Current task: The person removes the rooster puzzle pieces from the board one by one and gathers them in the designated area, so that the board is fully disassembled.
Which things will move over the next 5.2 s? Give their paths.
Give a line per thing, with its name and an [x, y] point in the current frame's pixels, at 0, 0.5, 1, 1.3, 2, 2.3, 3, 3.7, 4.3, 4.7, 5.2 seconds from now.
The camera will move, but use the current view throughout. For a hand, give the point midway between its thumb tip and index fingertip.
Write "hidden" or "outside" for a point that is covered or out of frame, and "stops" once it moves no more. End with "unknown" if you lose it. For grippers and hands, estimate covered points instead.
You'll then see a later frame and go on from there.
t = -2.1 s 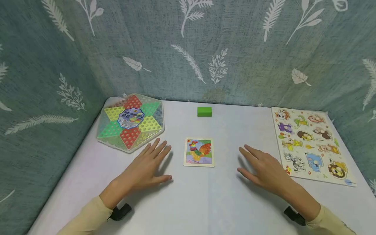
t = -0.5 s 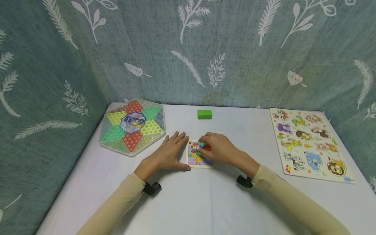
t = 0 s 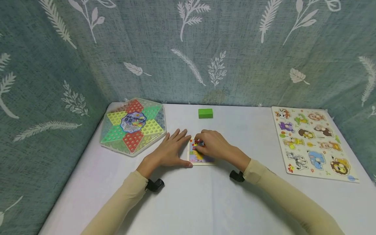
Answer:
rooster head puzzle piece: [193, 144] [194, 143] [195, 142] [195, 142] [194, 142] [193, 141] [195, 139] [209, 136] [220, 135] [225, 136] [229, 138]
right hand: [190, 145] [189, 144] [188, 143] [188, 142] [187, 143] [186, 141] [188, 141] [202, 139] [212, 138] [218, 139] [221, 141]

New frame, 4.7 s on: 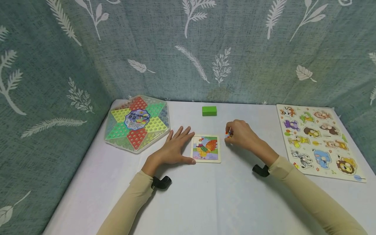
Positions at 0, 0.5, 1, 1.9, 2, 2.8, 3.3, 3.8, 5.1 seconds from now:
right hand: [222, 137] [224, 139] [224, 141] [209, 135] [206, 136] [196, 139] stops

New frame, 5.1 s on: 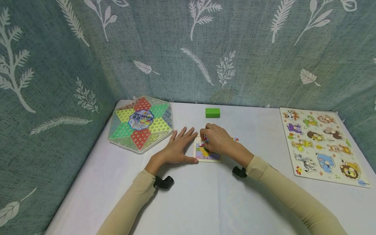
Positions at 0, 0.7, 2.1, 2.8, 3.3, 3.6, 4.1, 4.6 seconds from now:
blue and green puzzle piece: [206, 139] [211, 138] [236, 138] [246, 139] stops
right hand: [198, 142] [203, 141] [227, 140] [237, 141] stops

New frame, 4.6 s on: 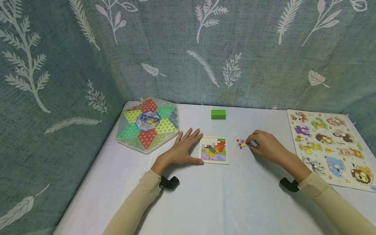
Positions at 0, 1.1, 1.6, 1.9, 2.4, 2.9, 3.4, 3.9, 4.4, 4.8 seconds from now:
right hand: [242, 145] [234, 136] [225, 135] [220, 136] [213, 140] [212, 146] [212, 146] [212, 146] [211, 142] [212, 142]

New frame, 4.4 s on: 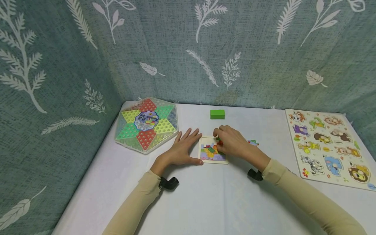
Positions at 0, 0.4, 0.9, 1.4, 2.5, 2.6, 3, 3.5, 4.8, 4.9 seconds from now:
red tail and green corner puzzle piece: [219, 141] [218, 140] [223, 139] [230, 138] [252, 137] [254, 138] [261, 139] [265, 142] stops
right hand: [210, 142] [211, 142] [216, 140] [221, 139] [242, 139] [244, 139] [251, 141] [254, 143] [250, 141] [248, 140]

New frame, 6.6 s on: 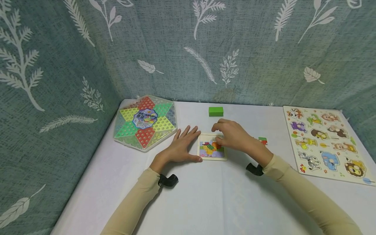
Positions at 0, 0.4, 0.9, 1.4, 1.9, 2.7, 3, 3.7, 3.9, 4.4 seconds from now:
rooster breast puzzle piece: [204, 146] [204, 146] [204, 146] [203, 146] [203, 146] [203, 146] [203, 145] [208, 143] [211, 143] [225, 143]
right hand: [209, 136] [204, 138] [199, 142] [196, 145] [196, 146] [195, 148] [194, 147] [199, 144] [202, 144] [216, 144]

